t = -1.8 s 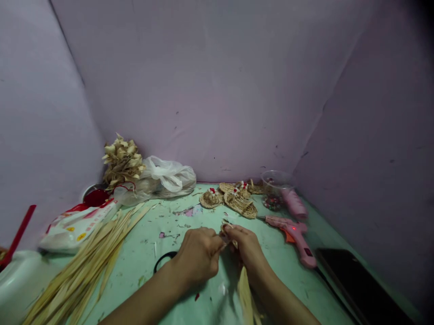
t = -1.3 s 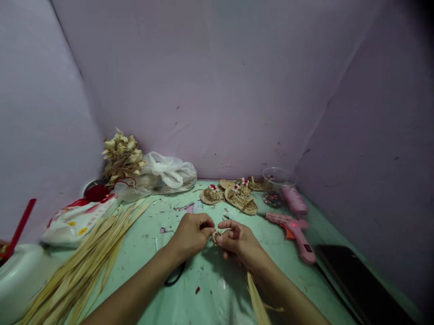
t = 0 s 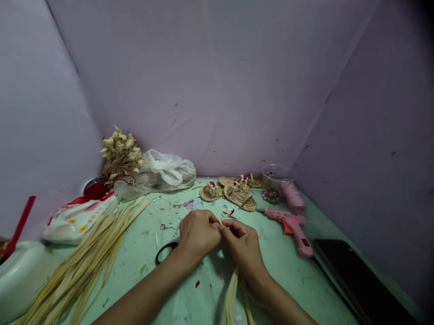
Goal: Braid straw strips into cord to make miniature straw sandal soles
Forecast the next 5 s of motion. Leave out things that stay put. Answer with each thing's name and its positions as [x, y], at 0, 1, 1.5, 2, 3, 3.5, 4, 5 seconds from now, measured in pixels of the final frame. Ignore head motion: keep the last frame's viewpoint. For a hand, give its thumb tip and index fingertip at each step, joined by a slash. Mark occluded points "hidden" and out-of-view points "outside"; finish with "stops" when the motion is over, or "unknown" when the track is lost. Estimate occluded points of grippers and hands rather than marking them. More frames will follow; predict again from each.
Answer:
braided straw cord with loose ends: [221, 229] [214, 209] [215, 203] [215, 197] [218, 208] [216, 215] [217, 218] [218, 233]
left hand: [215, 225]/[217, 226] [213, 203]/[208, 201] [214, 200]/[209, 197] [213, 201]/[210, 200] [215, 211]/[210, 213] [211, 216]/[211, 220] [215, 211]/[214, 221] [223, 228]/[218, 236]
right hand: [220, 225]/[217, 226] [215, 203]/[218, 209] unknown

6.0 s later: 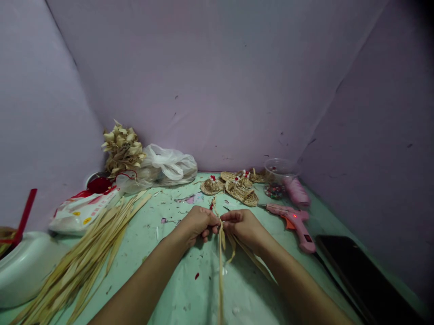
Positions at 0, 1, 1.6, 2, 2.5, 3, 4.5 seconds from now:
left hand: [219, 222]/[220, 224] [211, 218]/[215, 217] [216, 232]/[217, 229] [216, 234]/[218, 232] [219, 227]/[217, 228] [218, 230]/[217, 232] unknown

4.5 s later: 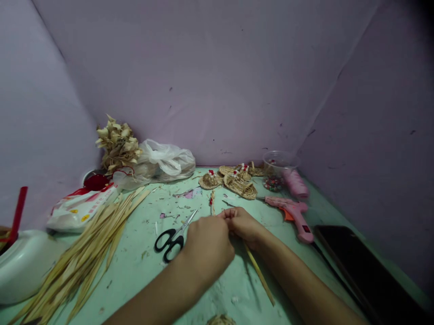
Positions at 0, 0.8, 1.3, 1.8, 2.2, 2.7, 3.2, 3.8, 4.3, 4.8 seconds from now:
braided straw cord with loose ends: [214, 212] [215, 220] [214, 220] [211, 224] [211, 225] [210, 224] [210, 215] [215, 224] stops
right hand: [219, 227]/[217, 222] [220, 229]/[217, 225] [223, 234]/[219, 237] [223, 215]/[224, 222] [211, 230]/[213, 236] [212, 227]/[218, 234] [216, 232]/[217, 234] [212, 228]/[220, 235] [225, 232]/[223, 237] [217, 249]/[216, 251]

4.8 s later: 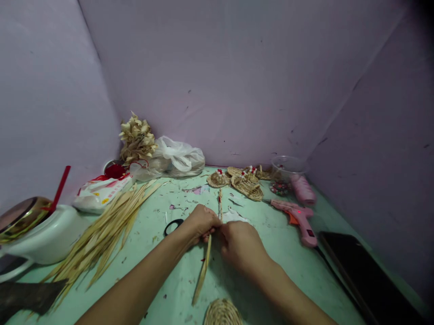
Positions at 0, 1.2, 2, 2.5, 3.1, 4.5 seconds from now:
right hand: [223, 241]/[221, 243] [224, 227]/[226, 226] [222, 226]/[225, 230] [226, 227]/[226, 231] [224, 225]/[227, 235] [223, 231]/[225, 231]

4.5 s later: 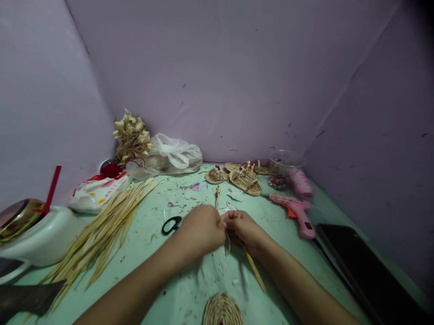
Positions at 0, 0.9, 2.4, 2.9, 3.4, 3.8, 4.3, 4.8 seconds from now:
braided straw cord with loose ends: [218, 211] [218, 218] hidden hidden [211, 224] [215, 225] stops
long wide straw strip: hidden hidden hidden [139, 228] [227, 236] [254, 250] [245, 263] [249, 262]
long thin straw strip: hidden hidden hidden [163, 219] [247, 230] [255, 250] [247, 259] [253, 260]
right hand: [222, 227]/[223, 226] [225, 231]/[221, 235] [162, 193]/[166, 195] [148, 190]/[148, 189] [208, 208]/[214, 210] [233, 202]/[226, 202] [223, 216]/[219, 212] [223, 222]/[228, 219]

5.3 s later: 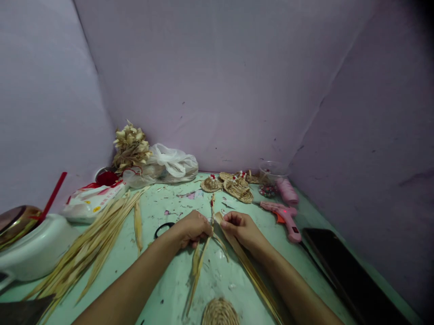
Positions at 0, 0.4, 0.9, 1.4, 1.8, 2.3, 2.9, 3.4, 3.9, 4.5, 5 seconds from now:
braided straw cord with loose ends: [212, 228] [212, 230] [212, 231] [212, 233] [202, 247] [210, 229] [212, 229] stops
long wide straw strip: [247, 266] [248, 268] [230, 270] [252, 251] [200, 241] [239, 270] [228, 279] [227, 279] [225, 277] [229, 282] [227, 282]
long thin straw strip: [251, 266] [258, 259] [258, 268] [280, 250] [161, 192] [166, 197] stops
right hand: [219, 223]/[224, 225] [231, 208]/[234, 211] [225, 225]/[240, 230] [231, 214]/[243, 220] [168, 176]/[167, 188] [215, 231]/[219, 233] [218, 233]/[220, 236] [217, 234]/[219, 236] [219, 234]/[218, 238] [217, 231]/[220, 233] [219, 235]/[219, 238]

